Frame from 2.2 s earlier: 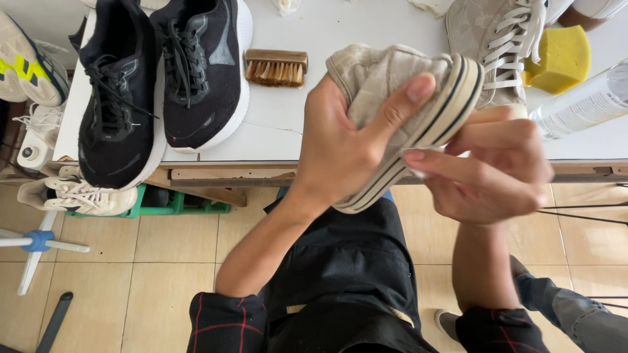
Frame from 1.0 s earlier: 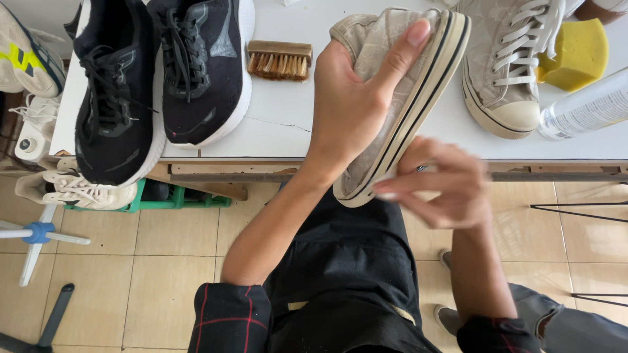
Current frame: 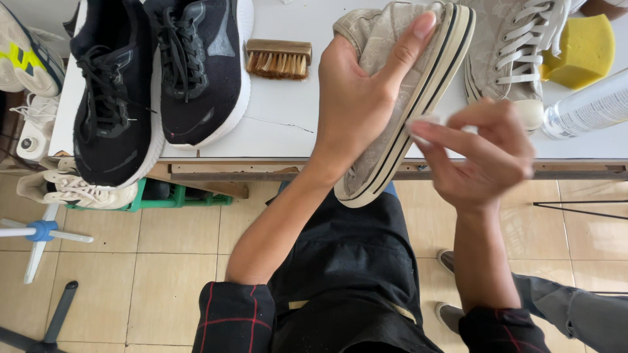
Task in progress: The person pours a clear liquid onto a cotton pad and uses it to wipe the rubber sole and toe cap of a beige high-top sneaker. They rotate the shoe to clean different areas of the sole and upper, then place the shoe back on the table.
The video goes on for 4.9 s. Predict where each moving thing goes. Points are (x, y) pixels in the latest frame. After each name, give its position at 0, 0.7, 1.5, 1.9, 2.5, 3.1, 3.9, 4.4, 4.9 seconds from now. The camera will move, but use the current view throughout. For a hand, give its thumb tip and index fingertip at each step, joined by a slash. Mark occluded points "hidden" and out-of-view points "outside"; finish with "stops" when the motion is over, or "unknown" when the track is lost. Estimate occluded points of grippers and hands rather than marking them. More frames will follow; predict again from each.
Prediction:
beige high-top sneaker: (400, 98) (402, 95) (388, 90) (384, 91) (369, 87) (364, 109) (366, 105) (367, 140) (367, 131)
small white cotton pad: (420, 127) (406, 156) (406, 139) (390, 184) (375, 211) (426, 175) (420, 175) (429, 150) (424, 187)
left hand: (430, 20)/(410, 65) (431, 18)/(384, 78) (439, 64)/(397, 68) (434, 54)/(399, 68) (408, 33)/(373, 58) (388, 108)/(388, 44) (362, 178)/(408, 128) (397, 196)/(414, 154) (403, 192)/(423, 141)
right hand: (418, 136)/(426, 137) (401, 155)/(403, 161) (404, 144)/(410, 140) (387, 185)/(385, 180) (377, 204)/(370, 207) (426, 178)/(422, 173) (420, 181)/(414, 177) (435, 155)/(430, 148) (425, 194)/(419, 188)

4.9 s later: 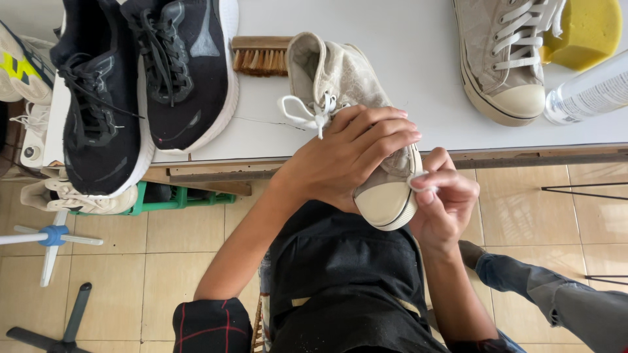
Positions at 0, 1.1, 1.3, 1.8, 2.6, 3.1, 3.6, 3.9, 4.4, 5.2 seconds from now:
beige high-top sneaker: (358, 127) (385, 115) (393, 104) (370, 101) (371, 106) (369, 108) (364, 110) stops
small white cotton pad: (420, 183) (474, 192) (470, 187) (465, 158) (473, 145) (471, 146) (464, 150) stops
left hand: (398, 189)/(417, 136) (425, 213)/(431, 130) (428, 196)/(430, 132) (385, 136)/(422, 105) (363, 149)/(383, 108) (364, 138)/(377, 119) (352, 139)/(348, 138) (345, 135)/(338, 138) (335, 142)/(338, 150) (341, 147)/(335, 145)
right hand: (421, 190)/(415, 184) (467, 203)/(472, 189) (468, 188)/(474, 177) (466, 163)/(459, 157) (474, 152)/(472, 147) (472, 152)/(473, 148) (465, 155)/(465, 151) (463, 157)/(463, 153) (460, 157)/(460, 152) (462, 157)/(460, 147)

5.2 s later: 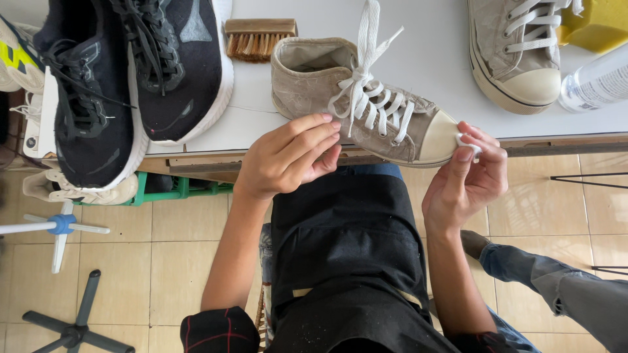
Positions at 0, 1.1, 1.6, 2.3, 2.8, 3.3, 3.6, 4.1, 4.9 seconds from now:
beige high-top sneaker: (363, 105) (362, 107) (364, 107) (364, 107) (361, 106) (375, 94) (375, 81) (362, 106) (363, 115)
small white cotton pad: (467, 144) (465, 146) (466, 145) (467, 145) (470, 141) (489, 132) (443, 114) (501, 149) (441, 127)
left hand: (338, 140)/(333, 138) (335, 136)/(342, 136) (339, 142)/(336, 138) (342, 172)/(337, 167) (370, 163)/(404, 163) (412, 160)/(396, 89) (413, 140)/(387, 88) (379, 173)/(419, 92) (413, 181)/(412, 94)
right hand: (467, 150)/(465, 139) (467, 150)/(464, 142) (467, 150)/(465, 141) (465, 152)/(464, 144) (473, 147)/(468, 144) (478, 133)/(486, 123) (439, 113)/(447, 106) (512, 157)/(510, 147) (445, 129)/(440, 122)

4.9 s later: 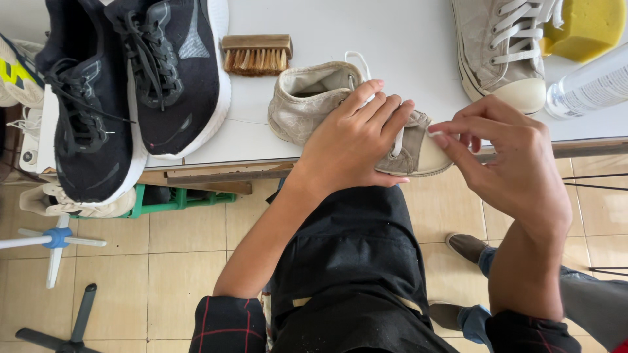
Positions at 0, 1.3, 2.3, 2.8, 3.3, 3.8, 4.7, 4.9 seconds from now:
small white cotton pad: (435, 133) (431, 149) (447, 162) (438, 160) (429, 173) (428, 164) (442, 124) (436, 121)
right hand: (438, 135)/(433, 128) (432, 147)/(432, 144) (437, 168)/(438, 171) (430, 164)/(430, 165) (426, 167)/(426, 168) (426, 159)/(426, 156) (445, 122)/(443, 115) (443, 121)/(438, 114)

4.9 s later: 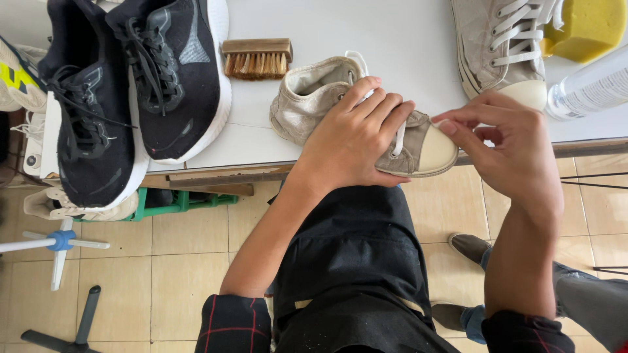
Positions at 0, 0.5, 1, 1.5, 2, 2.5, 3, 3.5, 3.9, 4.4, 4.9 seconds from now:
small white cotton pad: (437, 124) (457, 155) (454, 151) (455, 116) (433, 122) (429, 163) (435, 129) (464, 125) (432, 148) (454, 140) (453, 162)
left hand: (413, 187)/(406, 102) (414, 189)/(405, 103) (412, 187)/(407, 105) (416, 188)/(406, 103) (417, 190)/(406, 102) (419, 192)/(407, 102) (418, 190)/(405, 102) (416, 189)/(406, 103) (417, 190)/(406, 103) (413, 191)/(408, 102) (403, 201)/(434, 133)
right hand: (444, 124)/(439, 116) (465, 157)/(466, 159) (458, 155)/(458, 151) (457, 118)/(456, 114) (440, 119)/(436, 114) (426, 162)/(429, 153) (437, 127)/(438, 122) (465, 130)/(462, 127) (426, 155)/(431, 149) (465, 138)/(456, 137) (454, 169)/(451, 162)

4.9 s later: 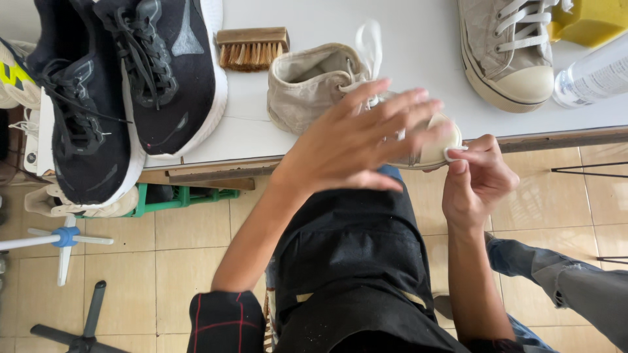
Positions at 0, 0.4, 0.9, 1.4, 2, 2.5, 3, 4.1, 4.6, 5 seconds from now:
beige high-top sneaker: (361, 110) (362, 108) (369, 111) (368, 111) (367, 108) (366, 101) (364, 98) (360, 88) (365, 89) (373, 89)
small white cotton pad: (454, 153) (466, 140) (492, 129) (468, 150) (424, 150) (501, 115) (443, 128) (437, 97) (355, 130) (332, 146)
left hand: (403, 193)/(435, 123) (337, 150)/(284, 79) (340, 151)/(303, 107) (340, 149)/(306, 109) (341, 152)/(305, 116) (341, 146)/(309, 117) (341, 145)/(311, 116) (343, 141)/(305, 116) (345, 145)/(305, 120) (316, 161)/(303, 115)
right hand: (456, 160)/(453, 153) (475, 148)/(467, 141) (502, 137)/(492, 131) (468, 153)/(476, 144) (410, 152)/(418, 154) (509, 124)/(500, 121) (434, 134)/(446, 128) (433, 103)/(440, 96) (349, 132)/(353, 127) (323, 149)/(328, 146)

